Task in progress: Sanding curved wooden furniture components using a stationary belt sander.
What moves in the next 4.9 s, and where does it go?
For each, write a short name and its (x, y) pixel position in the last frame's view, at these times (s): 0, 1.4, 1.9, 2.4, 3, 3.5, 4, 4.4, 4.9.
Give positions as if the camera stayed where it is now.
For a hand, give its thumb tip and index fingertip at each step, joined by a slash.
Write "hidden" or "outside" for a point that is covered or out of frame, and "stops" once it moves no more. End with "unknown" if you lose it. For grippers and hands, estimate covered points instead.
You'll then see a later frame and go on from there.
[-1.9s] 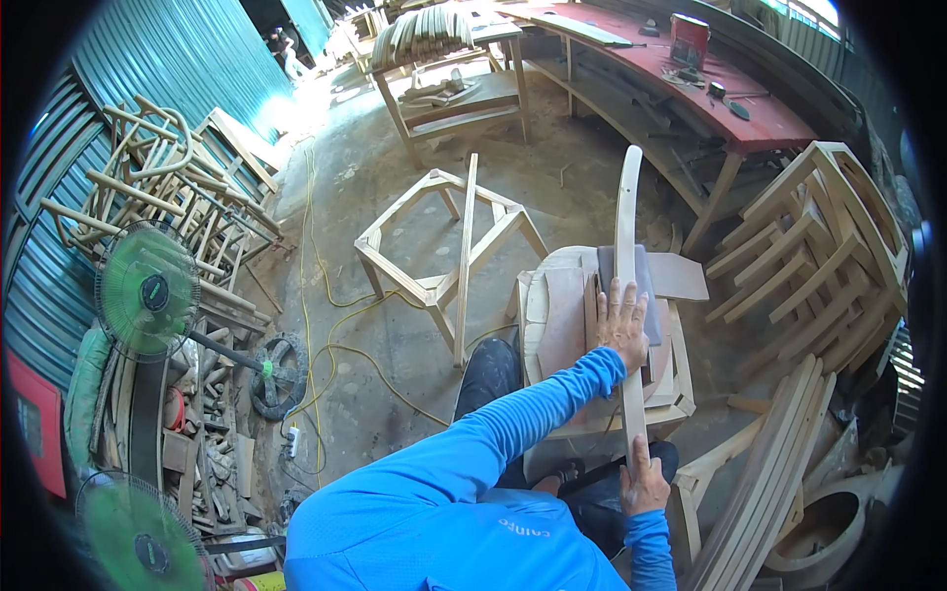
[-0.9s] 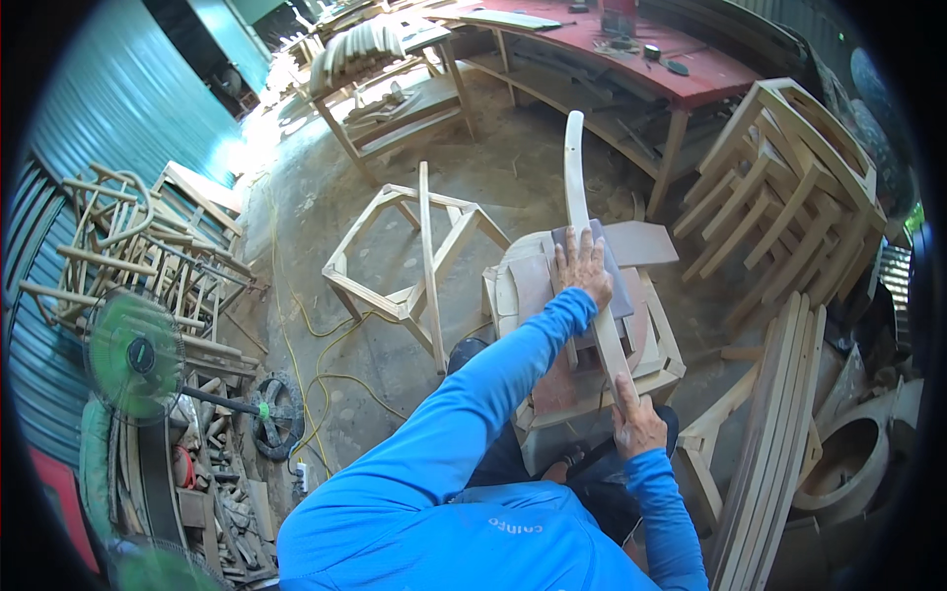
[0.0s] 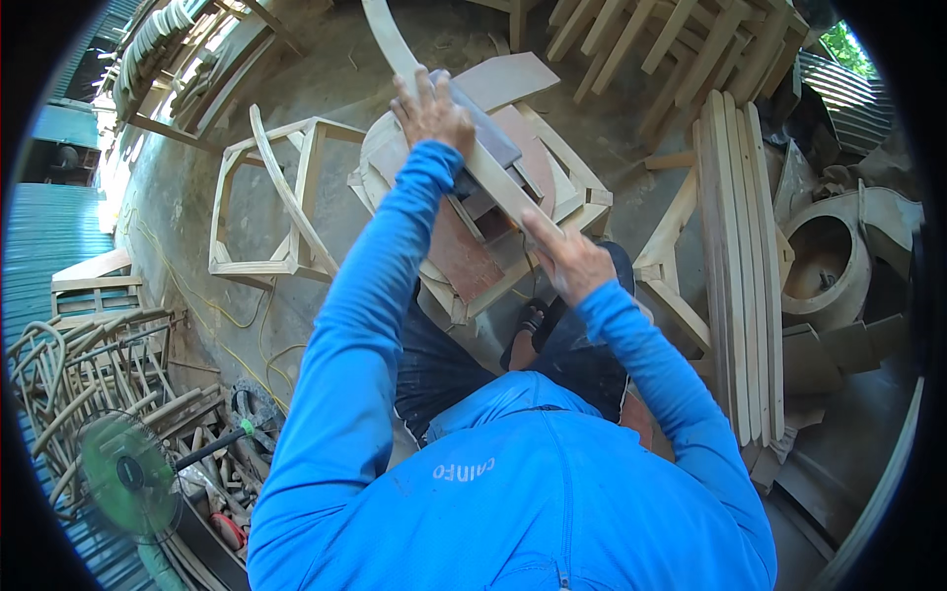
long curved wooden slat: (460, 139) (473, 166) (575, 187) (573, 230) (527, 216) (482, 233) (710, 198) (582, 282) (563, 291)
left hand: (454, 110)/(440, 74) (509, 192)/(490, 149) (496, 201)/(532, 168) (558, 213)/(546, 173) (492, 190)/(514, 167) (454, 190)/(454, 172) (688, 236)/(680, 192) (604, 323)/(617, 314) (532, 196)/(492, 152)
right hand: (539, 250)/(526, 214) (592, 339)/(580, 304) (651, 398)/(614, 351) (644, 396)/(602, 365) (631, 414)/(611, 335) (642, 353)/(649, 326) (684, 378)/(766, 362) (661, 393)/(674, 356) (646, 408)/(661, 376)

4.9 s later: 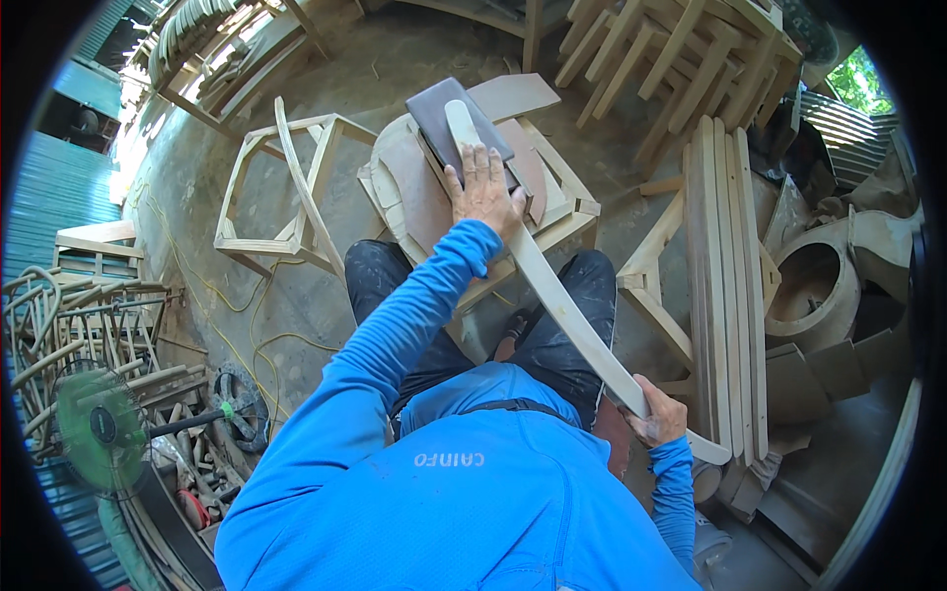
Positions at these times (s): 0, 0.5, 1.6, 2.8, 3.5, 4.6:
long curved wooden slat: (545, 284) (530, 282) (519, 279) (493, 283) (497, 282) (559, 229)
left hand: (523, 194)/(490, 153) (522, 219)/(487, 174) (481, 182)/(428, 153) (394, 176)/(402, 165) (397, 178)/(388, 166) (462, 104)/(423, 83)
right hand: (623, 409)/(638, 376) (614, 408)/(628, 376) (618, 417)/(627, 398) (634, 420)/(639, 401) (642, 418)/(651, 395) (607, 346)/(600, 362)

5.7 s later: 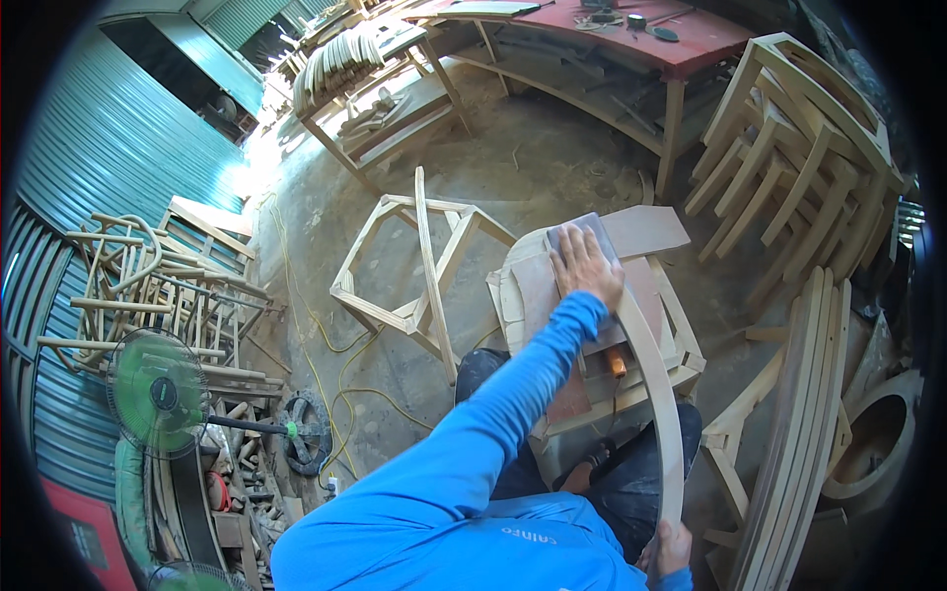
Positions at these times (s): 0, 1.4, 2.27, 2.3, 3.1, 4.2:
long curved wooden slat: (654, 369) (660, 380) (656, 420) (656, 416) (664, 395) (671, 429)
left hand: (613, 263)/(581, 228) (592, 228)/(564, 197) (610, 290)/(592, 254) (611, 288)/(593, 252) (610, 265)/(589, 229) (628, 313)/(610, 272)
right hand: (667, 518)/(659, 527) (669, 487)/(662, 503) (659, 544)/(650, 551) (660, 540)/(651, 548) (677, 520)/(666, 534) (678, 560)/(667, 570)

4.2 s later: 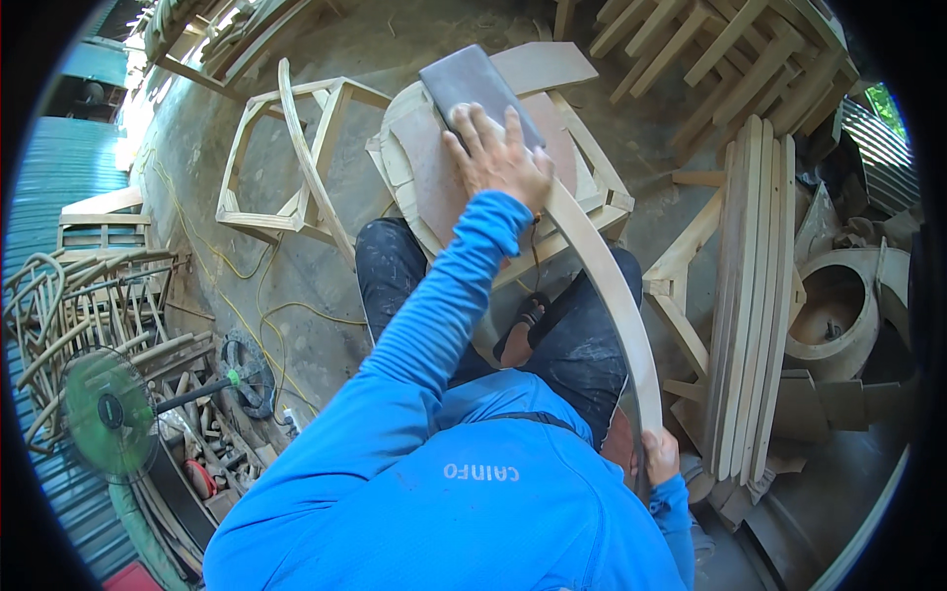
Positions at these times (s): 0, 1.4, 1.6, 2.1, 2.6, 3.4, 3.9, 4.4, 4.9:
long curved wooden slat: (608, 278) (613, 282) (602, 250) (540, 131) (605, 246) (535, 137) (567, 227) (495, 96) (544, 229)
right hand: (647, 426)/(637, 436) (643, 422)/(635, 434) (643, 395)/(636, 409) (598, 261)/(619, 261) (628, 412)/(643, 407) (618, 266)/(622, 234) (648, 385)/(655, 348) (613, 231)/(606, 188) (625, 387)/(637, 344)

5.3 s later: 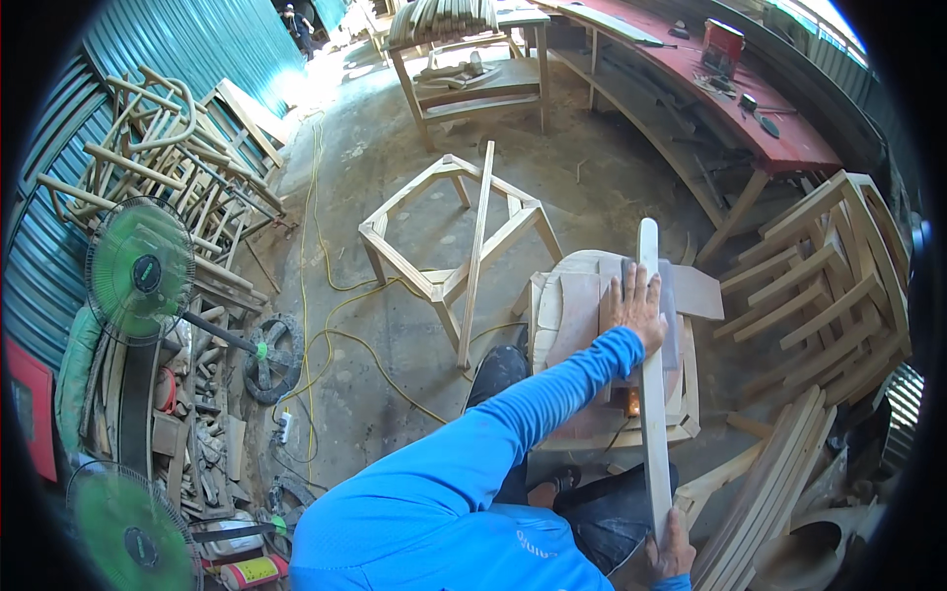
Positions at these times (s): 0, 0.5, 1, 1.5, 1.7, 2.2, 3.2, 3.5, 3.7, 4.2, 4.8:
long curved wooden slat: (653, 387) (654, 352) (639, 468) (669, 402) (671, 357) (663, 446) (688, 367) (681, 429) (690, 496) (679, 383) (669, 406)
left hand: (662, 317)/(651, 274) (646, 236)/(635, 203) (658, 379)/(655, 331) (668, 283)/(668, 249) (660, 231)/(659, 203) (670, 347)/(674, 306) (657, 236)/(647, 207) (666, 331)/(659, 295) (686, 405)/(683, 367) (660, 274)/(652, 244) (644, 300)/(634, 262)
right hand: (649, 542)/(678, 506) (662, 467)/(690, 434) outside (673, 578)/(700, 547) (684, 520)/(708, 492) outside (686, 546)/(713, 510) outside outside (662, 588)/(694, 542) (642, 571)/(673, 538)

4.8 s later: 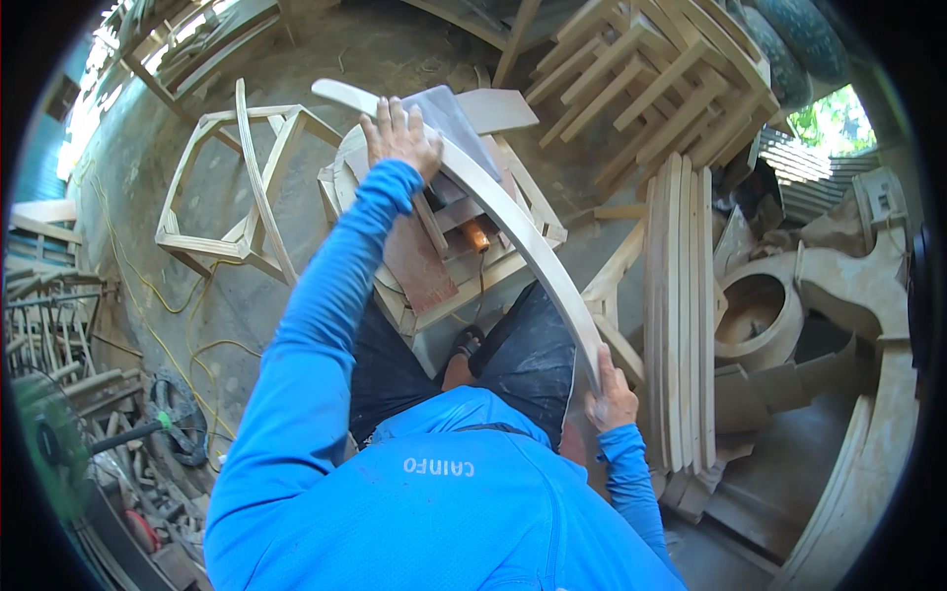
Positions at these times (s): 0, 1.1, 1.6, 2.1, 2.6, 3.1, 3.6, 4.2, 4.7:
long curved wooden slat: (515, 222) (499, 219) (479, 277) (463, 312) (481, 223) (463, 182) (464, 184) (481, 205) (490, 245)
left hand: (435, 135)/(409, 105) (441, 146)/(407, 115) (372, 144)/(322, 143) (279, 155)/(309, 155) (389, 110)/(320, 100) (439, 130)/(402, 98) (451, 139)/(422, 109) (469, 165)/(442, 133) unknown
right hand: (598, 392)/(605, 346) (586, 385)/(597, 345) (580, 391)/(590, 377) (601, 375)/(611, 363) (549, 369)/(572, 324) (523, 318)/(536, 265) (530, 321)/(544, 272) (542, 347)/(558, 301) (551, 380)/(568, 339)

